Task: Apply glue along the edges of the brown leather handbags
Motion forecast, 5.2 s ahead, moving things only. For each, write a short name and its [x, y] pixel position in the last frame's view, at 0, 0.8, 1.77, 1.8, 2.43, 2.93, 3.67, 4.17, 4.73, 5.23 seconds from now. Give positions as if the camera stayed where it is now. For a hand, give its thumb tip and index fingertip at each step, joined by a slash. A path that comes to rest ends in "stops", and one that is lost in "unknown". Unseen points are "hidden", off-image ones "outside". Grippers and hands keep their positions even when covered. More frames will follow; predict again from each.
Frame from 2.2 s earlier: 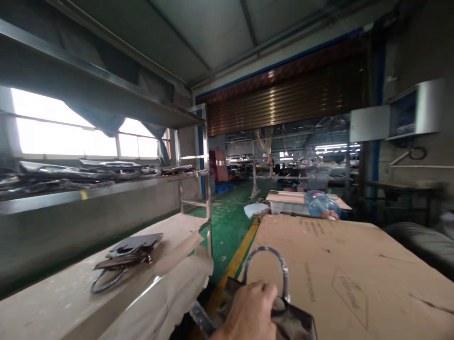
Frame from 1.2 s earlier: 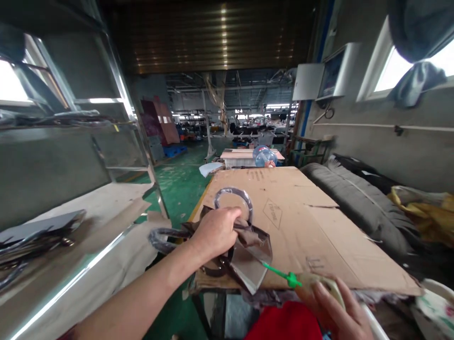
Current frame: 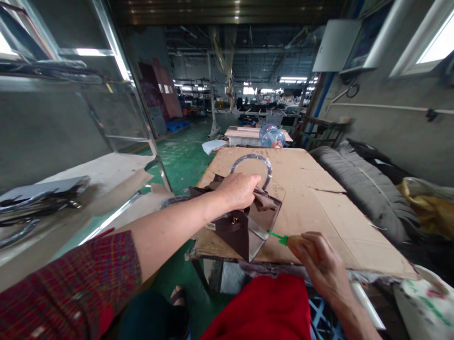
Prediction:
brown leather handbag with wrapped handles: [240, 217] [242, 219] [242, 218] [242, 218] [239, 220] [233, 225] [225, 238] [221, 245] [217, 247] [218, 248]
glue squeeze bottle with green nozzle: [302, 246] [300, 248] [298, 251] [298, 251] [295, 258] [290, 267] [292, 266] [290, 270] [295, 268] [290, 268]
left hand: [247, 192]/[254, 191] [248, 194]/[255, 192] [246, 195]/[253, 194] [246, 196]/[253, 193] [242, 200]/[249, 198] [233, 209]/[242, 206] [214, 234]/[229, 227] [209, 255]/[222, 250] [200, 268]/[218, 254] [201, 269]/[218, 256]
right hand: [298, 245]/[300, 242] [297, 239]/[296, 242] [296, 248]/[295, 248] [295, 248]/[294, 248] [293, 254]/[291, 254] [290, 262]/[288, 262] [291, 263]/[289, 260] [289, 261]/[288, 268] [293, 259]/[293, 268] [289, 261]/[287, 263]

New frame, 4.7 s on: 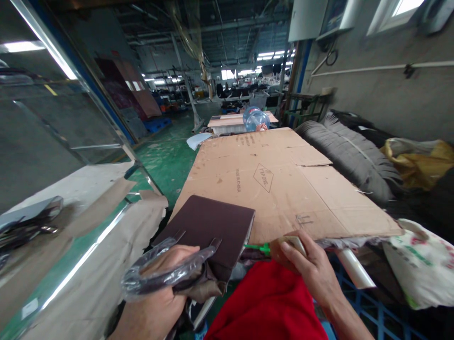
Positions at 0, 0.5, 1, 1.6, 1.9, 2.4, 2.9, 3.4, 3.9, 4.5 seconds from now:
glue squeeze bottle with green nozzle: [286, 250] [280, 252] [287, 250] [283, 256] [279, 264] [280, 268] [282, 281] [279, 296] [276, 317] [281, 298]
right hand: [282, 243]/[284, 250] [279, 245]/[278, 247] [284, 242]/[284, 247] [279, 255]/[277, 257] [277, 262]/[275, 265] [277, 260]/[276, 262] [280, 281]/[274, 276] [276, 301]/[270, 290] [275, 306]/[268, 290] [277, 293]/[272, 288]

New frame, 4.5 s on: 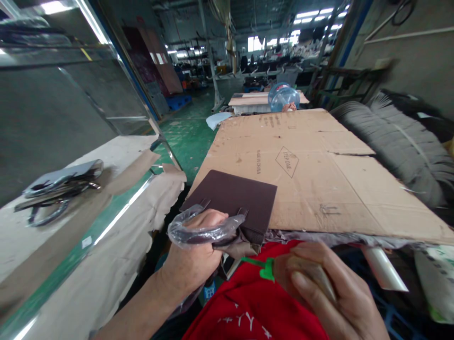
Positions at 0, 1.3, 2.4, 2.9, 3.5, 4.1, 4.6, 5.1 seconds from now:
brown leather handbag with wrapped handles: [227, 219] [207, 181] hidden [228, 191] [233, 189] [229, 197] [229, 198] [218, 198]
glue squeeze bottle with green nozzle: [301, 277] [343, 229] [280, 181] [271, 193] [237, 194] [254, 188] [255, 192] [258, 187]
left hand: [221, 229]/[229, 224] [222, 177]/[212, 181] unknown
right hand: [297, 271]/[292, 265] [348, 222]/[331, 206] [283, 165]/[269, 173] [270, 176]/[263, 182] [251, 171]/[237, 172] [260, 172]/[253, 174] [260, 175]/[255, 179] [270, 166]/[258, 167]

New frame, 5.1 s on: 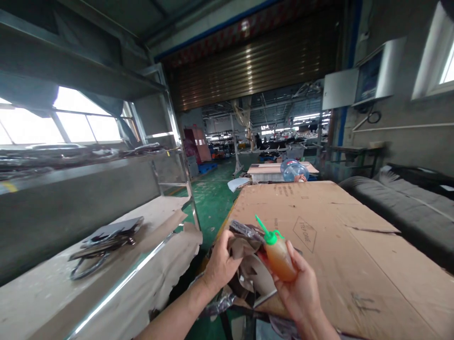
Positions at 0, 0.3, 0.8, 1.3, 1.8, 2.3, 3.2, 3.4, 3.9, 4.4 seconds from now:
brown leather handbag with wrapped handles: [245, 266] [246, 265] [248, 246] [252, 256] [244, 245] [241, 242] [257, 281] [259, 295] [257, 306] [258, 309]
glue squeeze bottle with green nozzle: [279, 259] [282, 258] [301, 267] [299, 265] [313, 264] [357, 304] outside outside [358, 315] [355, 319]
left hand: [246, 250]/[237, 246] [253, 261]/[251, 253] [231, 228]/[234, 224] [257, 261]/[250, 233] [226, 224]/[235, 222] [244, 225]/[247, 206] [287, 250]/[284, 247] [290, 266]/[289, 260] stops
right hand: [286, 240]/[278, 239] [289, 240]/[283, 238] [308, 250]/[299, 245] [304, 250]/[295, 243] [321, 250]/[309, 244] [364, 281]/[342, 272] [398, 338]/[394, 330] [378, 326]/[378, 325] [352, 307]/[352, 311] [352, 307]/[349, 308]

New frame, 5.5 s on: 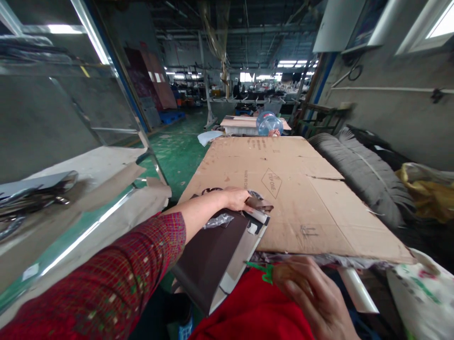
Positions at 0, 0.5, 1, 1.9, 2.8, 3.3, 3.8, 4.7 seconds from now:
brown leather handbag with wrapped handles: [223, 246] [225, 244] [223, 243] [222, 247] [220, 249] [220, 250] [228, 190] [227, 223]
glue squeeze bottle with green nozzle: [292, 280] [288, 288] [287, 287] [283, 303] [286, 309] [280, 320] [338, 291] [303, 238]
left hand: [256, 215]/[253, 207] [255, 215]/[254, 207] [255, 215]/[254, 206] [254, 213]/[252, 206] [250, 209]/[251, 206] [249, 208]/[251, 205] [246, 172]/[236, 167] [226, 200]/[229, 203]
right hand: [292, 277]/[286, 269] [288, 293]/[281, 283] [286, 299]/[280, 285] [280, 296]/[278, 304] [280, 294]/[277, 305] [277, 303]/[273, 315] [340, 284]/[331, 271] [300, 233]/[299, 234]

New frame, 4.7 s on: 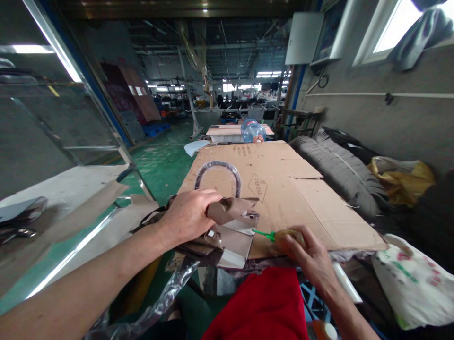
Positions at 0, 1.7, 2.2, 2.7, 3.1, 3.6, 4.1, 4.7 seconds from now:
brown leather handbag with wrapped handles: [213, 236] hidden hidden [203, 271] [202, 274] [204, 277] stops
glue squeeze bottle with green nozzle: [289, 241] [284, 255] [281, 261] [281, 261] [282, 259] [284, 271] [287, 273] [287, 275]
right hand: [286, 236]/[286, 237] [281, 247]/[280, 250] [282, 254]/[279, 254] [281, 255]/[278, 254] [281, 255]/[278, 254] [280, 262]/[280, 269] [283, 264]/[282, 270] [284, 272]/[281, 272]

